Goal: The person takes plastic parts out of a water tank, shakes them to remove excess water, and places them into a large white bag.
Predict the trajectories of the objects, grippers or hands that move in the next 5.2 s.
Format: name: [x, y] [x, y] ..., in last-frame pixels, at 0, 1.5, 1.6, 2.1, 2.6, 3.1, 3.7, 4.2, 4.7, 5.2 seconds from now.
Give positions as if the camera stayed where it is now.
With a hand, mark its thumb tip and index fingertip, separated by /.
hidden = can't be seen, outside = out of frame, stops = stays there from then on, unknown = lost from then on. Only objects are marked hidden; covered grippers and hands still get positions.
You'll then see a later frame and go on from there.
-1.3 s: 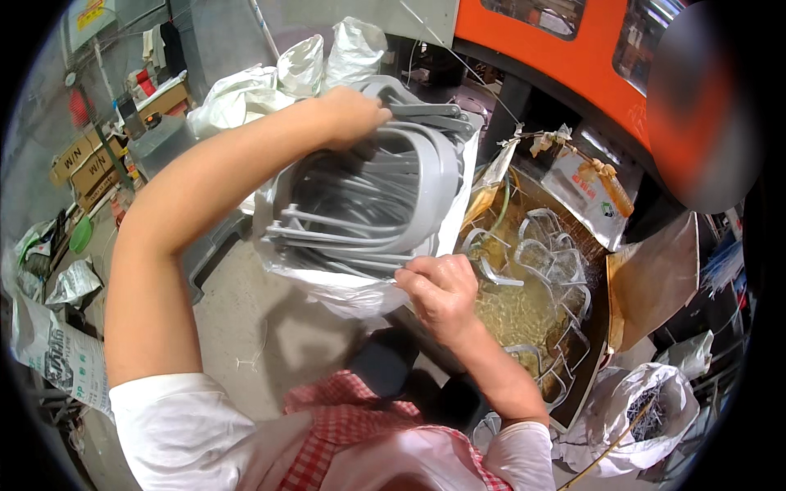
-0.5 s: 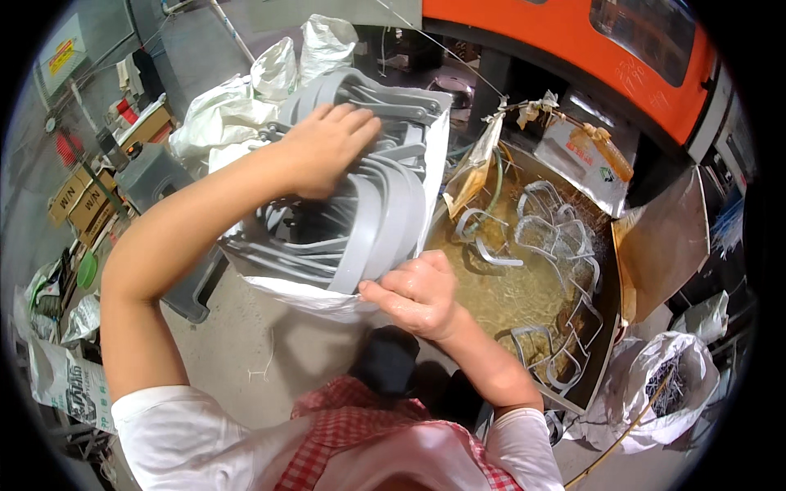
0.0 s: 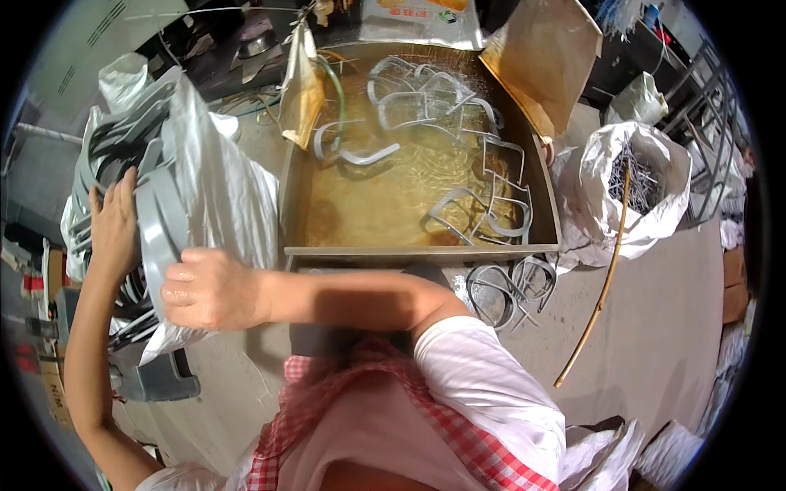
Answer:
bunch of gray plastic handles: [473, 214] [446, 218] [441, 210] [406, 183] [360, 167] [359, 166] [361, 193] [339, 172] [372, 188] [369, 136]
left hand: [123, 214]/[126, 170] [412, 235]/[414, 228] [412, 234]/[416, 224] [378, 204]/[386, 179] [356, 200]/[348, 197] [347, 204]/[346, 200] [332, 173]/[363, 173] [349, 183]/[360, 179] [364, 184]/[372, 170] [361, 178]/[335, 162]
right hand: [192, 320]/[179, 312] [465, 170]/[486, 167] [458, 164]/[478, 164] [414, 197]/[412, 197] [455, 198]/[446, 213] [449, 162]/[441, 162] [403, 225]/[395, 220] [390, 180]/[372, 154] [389, 169]/[380, 158] [400, 152]/[402, 154]

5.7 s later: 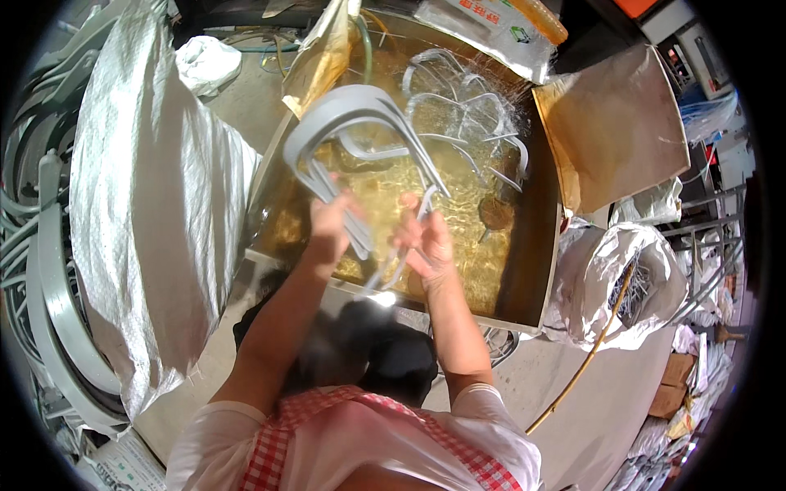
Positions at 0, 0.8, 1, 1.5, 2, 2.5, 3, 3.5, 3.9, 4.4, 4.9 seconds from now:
bunch of gray plastic handles: [354, 123] [478, 195] [514, 184] hidden [32, 206] [23, 230] [16, 244] stops
bunch of gray plastic handles: [362, 159] [362, 159] [362, 159] [362, 159] [362, 159] [362, 159] [362, 159] [375, 148] [343, 178] [313, 218] [311, 213]
left hand: [348, 197]/[334, 176] [404, 258]/[372, 200] [388, 360]/[242, 245] unknown
right hand: [450, 218]/[404, 201] [497, 256]/[516, 215] [501, 196]/[495, 155] unknown

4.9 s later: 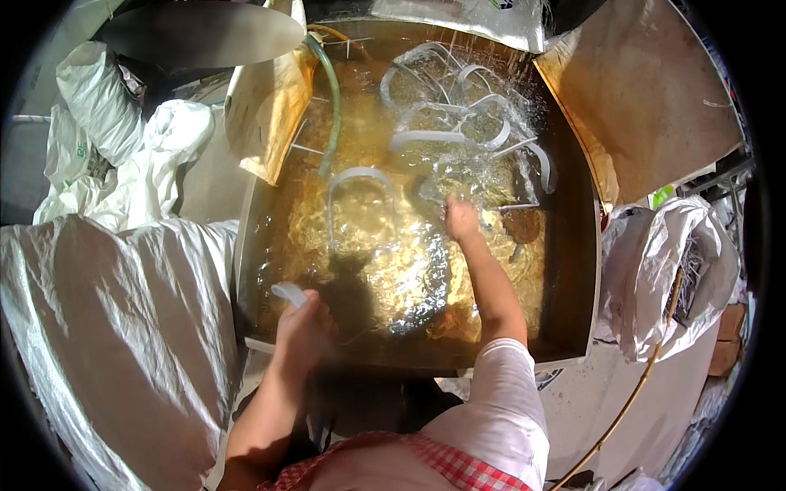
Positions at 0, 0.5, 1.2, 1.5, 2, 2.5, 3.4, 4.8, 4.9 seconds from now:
bunch of gray plastic handles: [292, 295] [277, 270] [359, 333] [350, 363] [347, 318] [354, 299] [362, 327] [315, 222] [331, 214]
left hand: [312, 297]/[317, 300] [321, 302]/[316, 293] [351, 378]/[336, 366] [357, 428]/[340, 416] [341, 363]/[334, 358] [310, 299]/[351, 286] [343, 402]/[375, 353] [327, 279]/[330, 276] [336, 280]/[338, 280]
right hand: [440, 212]/[449, 206] [394, 320]/[406, 304] [451, 240]/[422, 246] [421, 212]/[396, 220] [475, 179]/[459, 187] [389, 346]/[399, 317] [370, 290]/[342, 259] [416, 370]/[413, 365] [438, 359]/[434, 353]

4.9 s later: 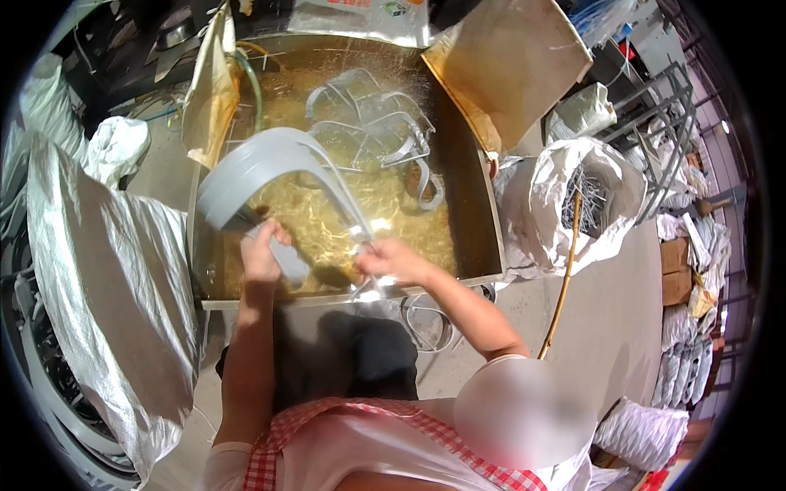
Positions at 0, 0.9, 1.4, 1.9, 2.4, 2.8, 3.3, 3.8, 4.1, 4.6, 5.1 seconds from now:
bunch of gray plastic handles: [268, 169] [319, 182] hidden [24, 297] hidden [49, 401] hidden hidden hidden hidden hidden
bunch of gray plastic handles: [427, 187] [427, 187] [427, 187] [427, 187] [427, 187] [427, 187] [427, 187] [427, 187] [440, 224] [402, 233] [295, 233]
left hand: [275, 221]/[277, 222] [272, 278]/[217, 252] unknown
right hand: [363, 266]/[359, 265] [347, 209]/[342, 200] unknown

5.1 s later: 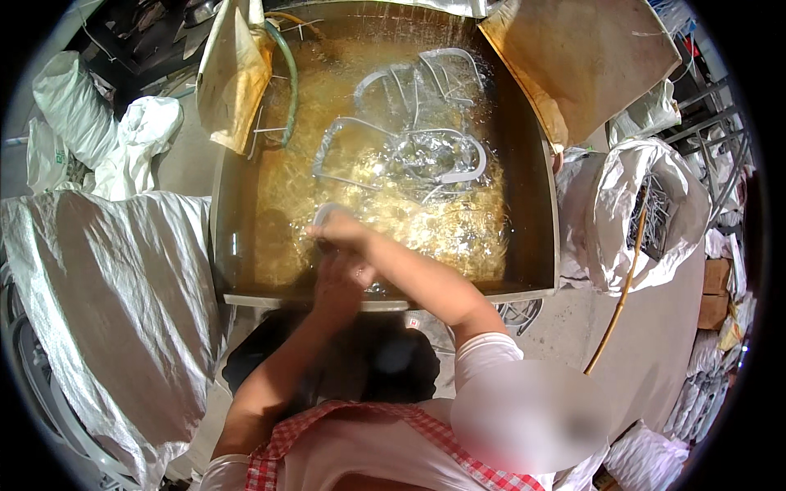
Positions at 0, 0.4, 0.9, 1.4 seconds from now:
bunch of gray plastic handles: [329, 221] [304, 229] [258, 208] [319, 221]
left hand: [361, 285]/[370, 270] [327, 286]/[323, 287] [269, 227]/[281, 244] [335, 257]/[331, 251]
right hand: [308, 228]/[319, 230] [426, 161]/[445, 154] [401, 169]/[404, 165] [356, 227]/[350, 211]

